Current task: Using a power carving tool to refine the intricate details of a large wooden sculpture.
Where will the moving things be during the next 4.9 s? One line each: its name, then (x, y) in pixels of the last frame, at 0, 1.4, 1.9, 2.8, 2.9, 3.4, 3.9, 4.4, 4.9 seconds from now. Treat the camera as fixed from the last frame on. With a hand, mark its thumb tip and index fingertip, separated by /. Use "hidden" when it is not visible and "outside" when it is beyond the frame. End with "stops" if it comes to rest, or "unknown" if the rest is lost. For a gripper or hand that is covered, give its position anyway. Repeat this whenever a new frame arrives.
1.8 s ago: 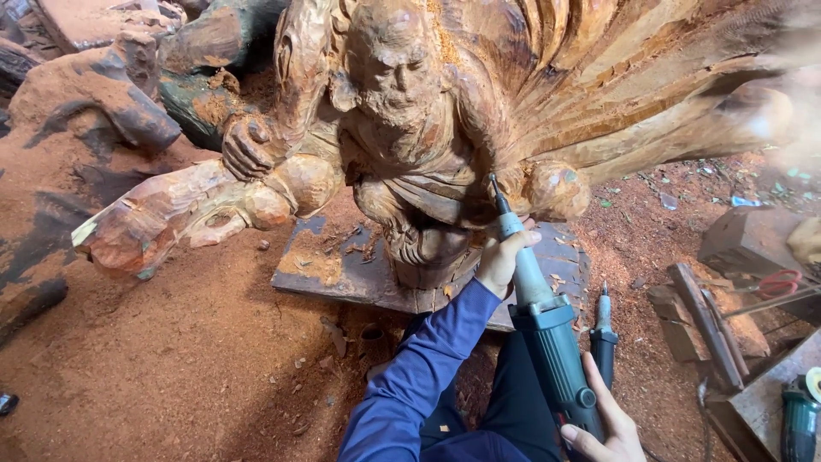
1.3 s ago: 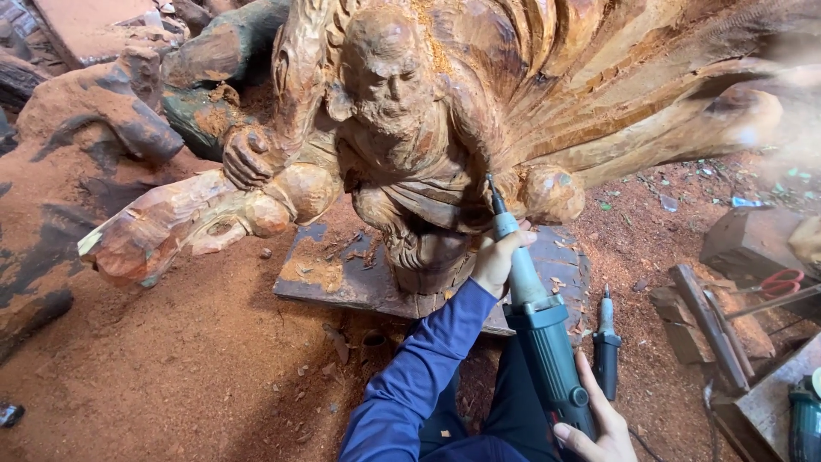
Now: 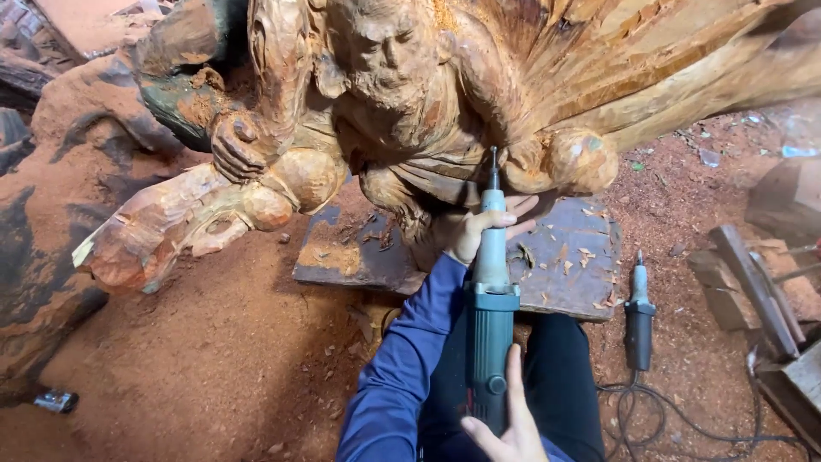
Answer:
large teal and grey die grinder: (493, 308) (576, 321) (569, 323) (556, 300) (557, 297) (577, 289) (570, 288) (587, 325) (586, 295)
left hand: (510, 217)/(526, 199) (587, 216)/(567, 207) (583, 222)/(569, 203) (579, 202)/(568, 206) (578, 200)/(569, 204) (583, 187)/(573, 192) (585, 187)/(578, 191) (602, 214)/(603, 219) (608, 189)/(594, 200)
right hand: (464, 420)/(519, 347) (591, 441)/(621, 351) (577, 443)/(614, 357) (551, 436)/(604, 340) (555, 439)/(606, 338) (598, 434)/(629, 323) (583, 420)/(621, 322) (633, 402)/(638, 364) (614, 449)/(637, 336)

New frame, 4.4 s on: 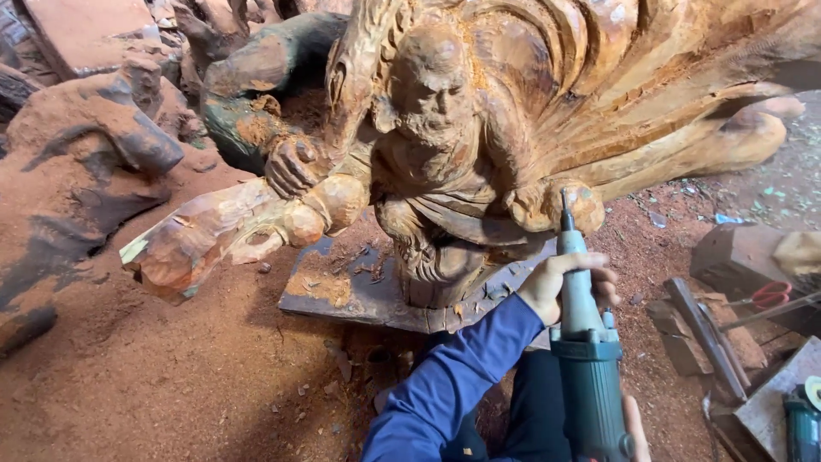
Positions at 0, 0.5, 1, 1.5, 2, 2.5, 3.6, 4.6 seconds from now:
large teal and grey die grinder: (586, 353) (590, 323) (585, 318) (583, 316) (590, 318) (592, 323) (598, 333) (601, 385)
left hand: (598, 253)/(598, 258) (601, 233)/(589, 242) (590, 233)/(579, 237) (584, 233)/(570, 238) (584, 232)/(577, 237) (578, 237)/(587, 240) (594, 246)/(597, 249) (602, 285)/(604, 270)
right hand: (632, 424)/(630, 391) (634, 455)/(638, 358) (629, 443)/(630, 349) (626, 439)/(629, 348) (646, 445)/(638, 348) (660, 450)/(646, 348) (645, 452)/(642, 365) (670, 426)/(668, 388)

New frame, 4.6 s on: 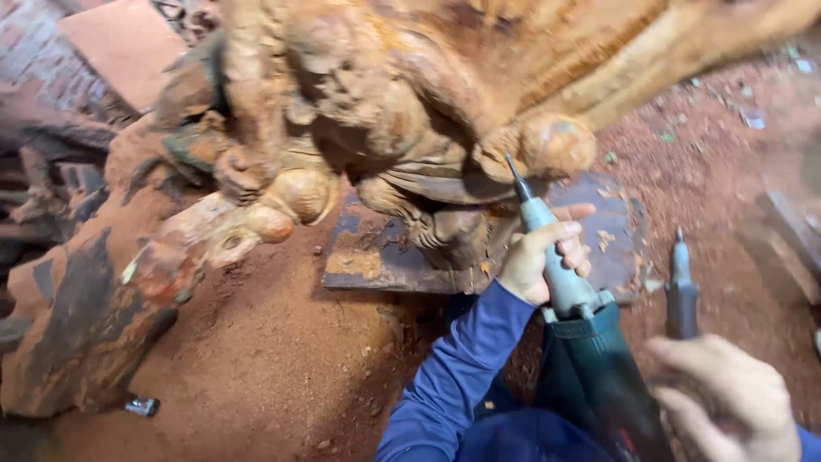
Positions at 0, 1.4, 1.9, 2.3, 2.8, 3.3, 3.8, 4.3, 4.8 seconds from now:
large teal and grey die grinder: (585, 334) (562, 268) (567, 267) (556, 268) (559, 270) (549, 268) (561, 270) (585, 328) (550, 332)
left hand: (578, 227)/(587, 209) (572, 169)/(562, 180) (567, 170)/(562, 179) (567, 172)/(571, 178) (561, 176)/(579, 178) (560, 175)/(577, 179) (556, 178)/(582, 177) (582, 238)/(605, 224) (539, 245)/(534, 243)
right hand: (654, 372)/(650, 332) (594, 398)/(613, 298) (605, 391)/(621, 297) (571, 392)/(603, 303) (578, 392)/(605, 304) (548, 386)/(595, 304) (581, 393)/(609, 302) (609, 391)/(633, 353) unknown

